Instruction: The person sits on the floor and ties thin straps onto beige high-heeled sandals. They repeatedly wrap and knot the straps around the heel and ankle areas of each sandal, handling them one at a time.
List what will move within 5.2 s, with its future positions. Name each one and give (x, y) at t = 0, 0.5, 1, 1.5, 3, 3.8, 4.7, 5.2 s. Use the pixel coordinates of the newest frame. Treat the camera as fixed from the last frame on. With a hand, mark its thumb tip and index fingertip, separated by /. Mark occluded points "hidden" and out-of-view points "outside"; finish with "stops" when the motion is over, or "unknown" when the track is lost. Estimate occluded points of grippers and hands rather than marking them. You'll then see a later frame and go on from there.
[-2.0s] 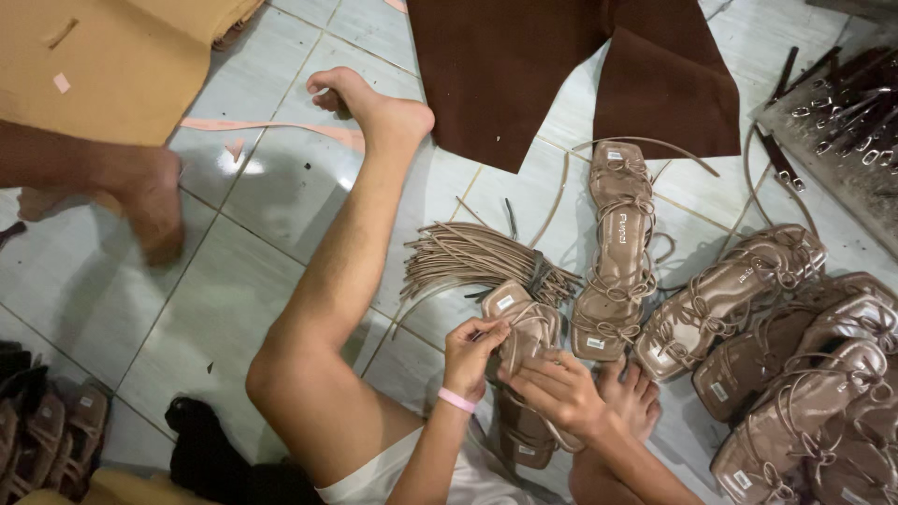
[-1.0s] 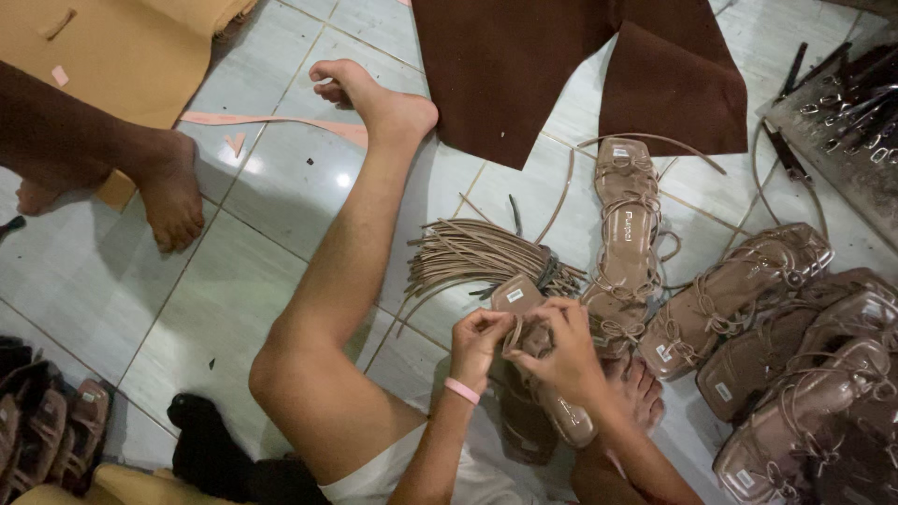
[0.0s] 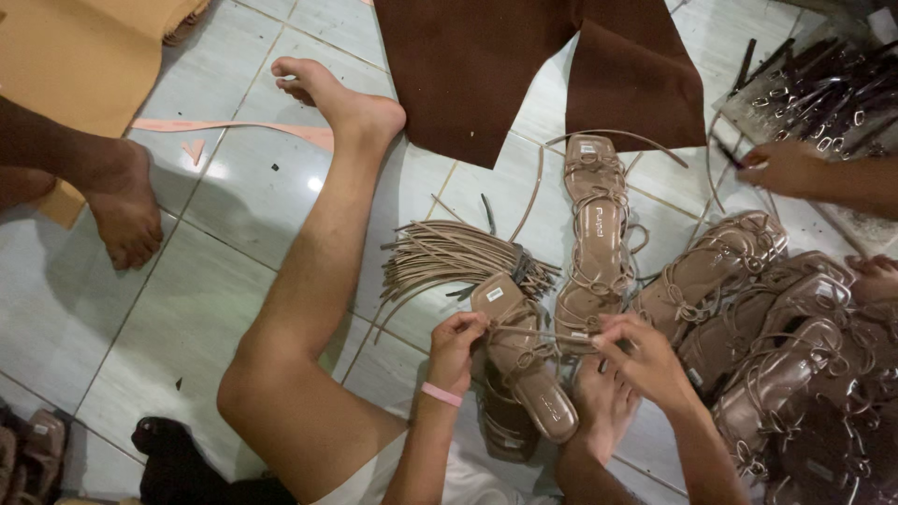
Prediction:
left hand: (484, 319)/(485, 317) (486, 314)/(488, 314) (485, 314)/(486, 313) (483, 309)/(486, 311) (508, 317)/(508, 306) (509, 318)/(504, 305) (514, 323)/(510, 309) (520, 327)/(507, 301)
right hand: (599, 345)/(601, 350) (530, 336)/(527, 314) (503, 331)/(506, 320) (525, 335)/(531, 331) (533, 340)/(538, 335) (583, 338)/(590, 331) (550, 323)/(542, 304) (546, 328)/(539, 315)

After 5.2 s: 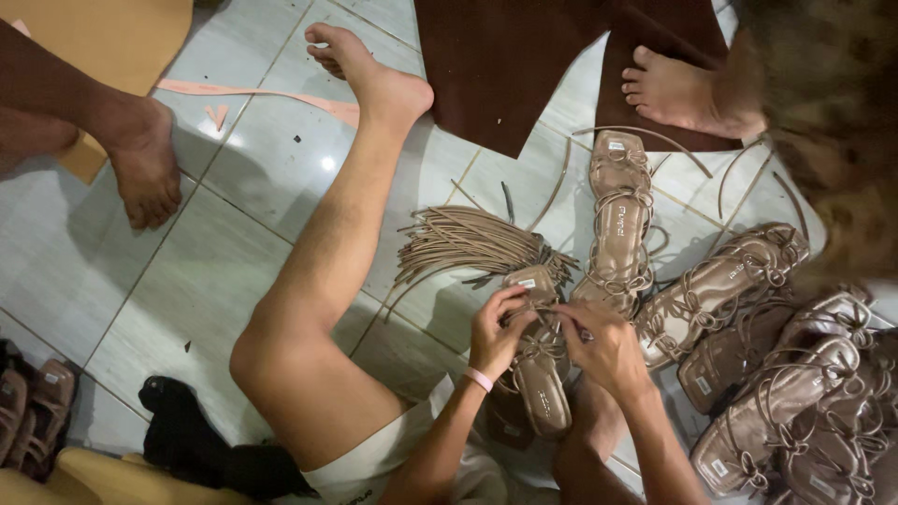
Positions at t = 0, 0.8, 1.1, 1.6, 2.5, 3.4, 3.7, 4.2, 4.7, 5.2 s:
beige strappy heeled sandal: (537, 352) (540, 359) (540, 360) (538, 357) (540, 360) (541, 362) (541, 363) (539, 357) (537, 358) (539, 286)
left hand: (535, 315)/(523, 289) (539, 317)/(536, 304) (539, 319)/(529, 309) (535, 314)/(531, 301) (540, 321)/(533, 304) (542, 321)/(536, 307) (541, 319)/(535, 304) (532, 322)/(525, 307) (530, 331)/(528, 315) (486, 325)/(506, 310)
right hand: (563, 318)/(558, 304) (566, 316)/(559, 305) (575, 313)/(563, 300) (563, 319)/(558, 307) (571, 319)/(567, 305) (566, 318)/(561, 304) (558, 321)/(556, 302) (562, 316)/(549, 295) (558, 322)/(536, 299) (595, 330)/(593, 316)

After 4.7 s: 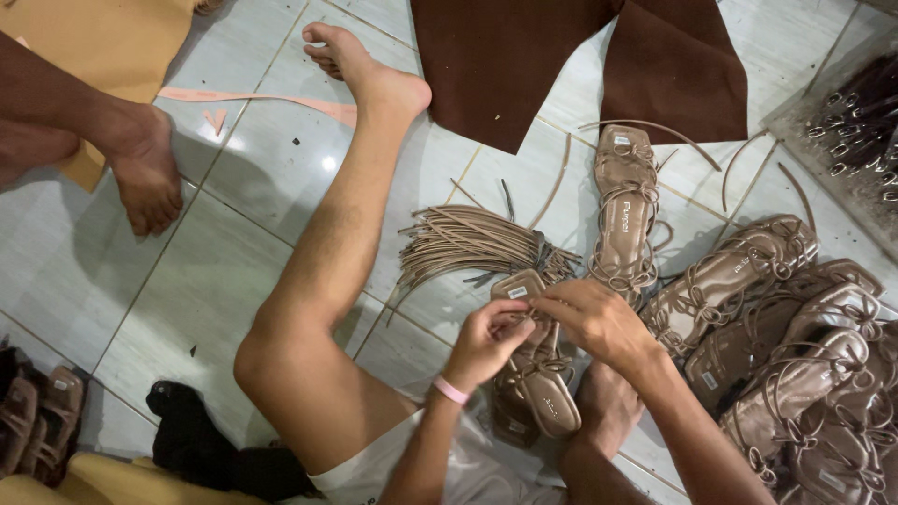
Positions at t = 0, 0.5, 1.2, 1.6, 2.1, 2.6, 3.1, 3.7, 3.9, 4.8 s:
beige strappy heeled sandal: (537, 355) (539, 284) (571, 292) (564, 279) (586, 280) stops
left hand: (530, 328)/(528, 311) (485, 324)/(505, 308) (535, 350)/(538, 322) (527, 343)/(536, 320) (544, 347)/(551, 325) (546, 344)/(543, 335) (550, 333)/(561, 313) (550, 324)/(558, 307) (553, 331)/(561, 316) (560, 338)/(562, 327)
right hand: (558, 319)/(536, 297) (596, 330)/(594, 316) (578, 358)/(574, 341) (570, 346)/(570, 331) (587, 337)/(590, 319) (584, 335)/(584, 324) (582, 333)/(589, 322) (577, 334)/(581, 321) (582, 337)/(583, 321) (584, 347)/(578, 334)

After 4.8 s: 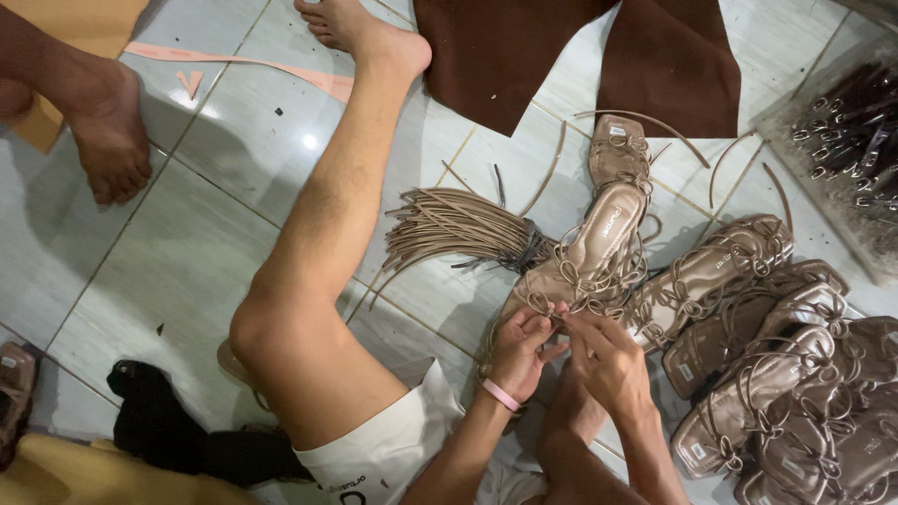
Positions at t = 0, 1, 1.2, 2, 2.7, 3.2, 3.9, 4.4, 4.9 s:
beige strappy heeled sandal: (579, 261) (581, 267) (583, 269) (581, 263) (574, 271) (572, 282) (504, 367) (530, 364) (530, 364)
left hand: (547, 319)/(549, 308) (548, 321)/(558, 308) (544, 318)/(557, 309) (544, 322)/(555, 307) (544, 320)/(557, 314) (545, 328)/(555, 324) (518, 335)/(533, 327) (528, 343)/(544, 303) (532, 347)/(539, 308)
right hand: (574, 329)/(570, 316) (575, 329)/(564, 313) (571, 326)/(569, 312) (564, 330)/(562, 315) (563, 333)/(570, 314) (563, 331)/(561, 321) (574, 344)/(570, 325) (579, 332)/(567, 314) (566, 336)/(552, 320)

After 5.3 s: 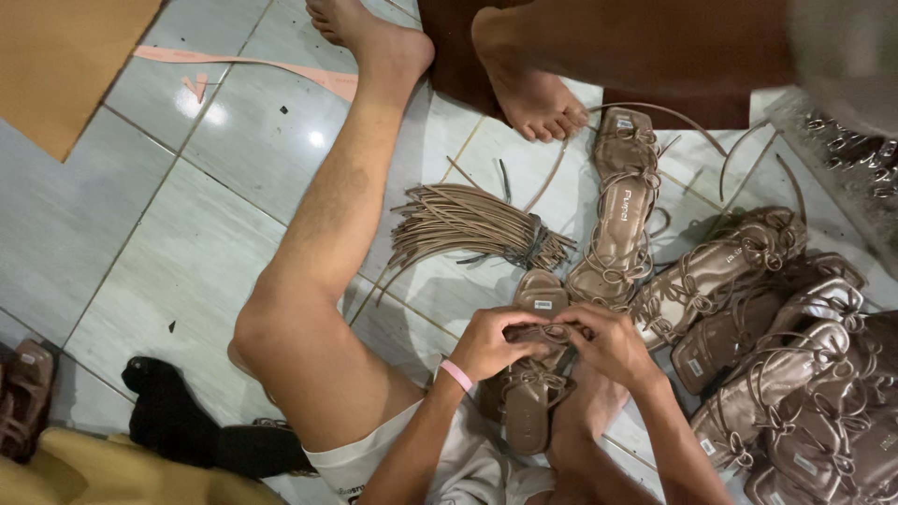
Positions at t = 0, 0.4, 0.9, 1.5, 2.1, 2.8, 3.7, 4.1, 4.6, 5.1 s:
left hand: (543, 349)/(542, 322) (540, 338)/(538, 325) (542, 344)/(542, 328) (530, 342)/(522, 329) (531, 343)/(527, 330) (532, 347)/(525, 332) (531, 350)/(529, 331) (531, 348)/(529, 332) (529, 358)/(526, 336) (526, 357)/(524, 345)
right hand: (566, 332)/(556, 316) (556, 337)/(555, 323) (559, 331)/(557, 321) (568, 338)/(563, 323) (559, 346)/(550, 339) (558, 347)/(549, 338) (561, 346)/(556, 331) (563, 356)/(552, 335) (560, 342)/(555, 315) (546, 355)/(551, 334)

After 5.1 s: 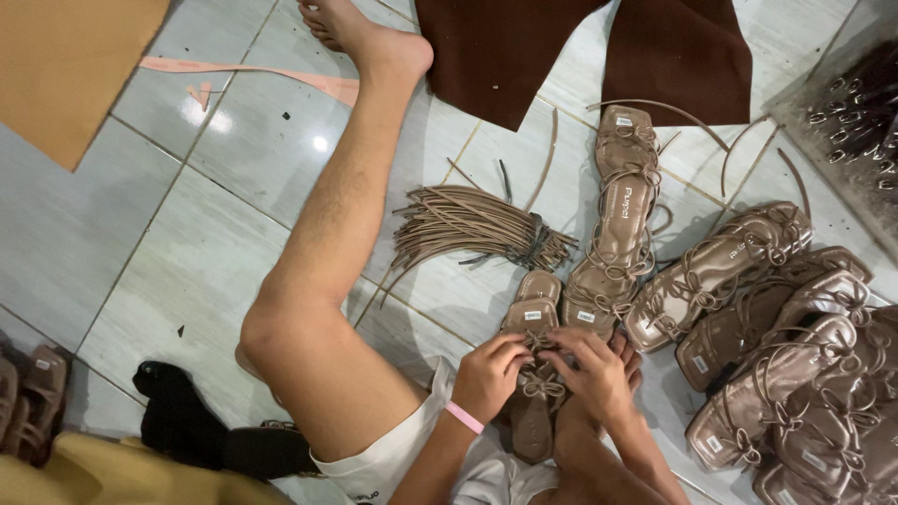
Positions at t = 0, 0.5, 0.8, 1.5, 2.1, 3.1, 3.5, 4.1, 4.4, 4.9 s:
beige strappy heeled sandal: (532, 379) (529, 382) (527, 383) (523, 384) (522, 387) stops
left hand: (528, 358)/(526, 347) (528, 339)/(526, 334) (518, 338)/(516, 337) (517, 341)/(513, 337) (510, 342)/(505, 342) (510, 341)/(503, 346) (508, 344)/(504, 339) (505, 342)/(501, 345) stops
right hand: (548, 357)/(553, 335) (538, 357)/(545, 331) (528, 351)/(532, 334) (523, 356)/(522, 336) (523, 360)/(528, 338) (522, 366)/(527, 347) (530, 362)/(526, 343) (545, 361)/(530, 348) (534, 356)/(533, 347) (508, 358)/(509, 344)

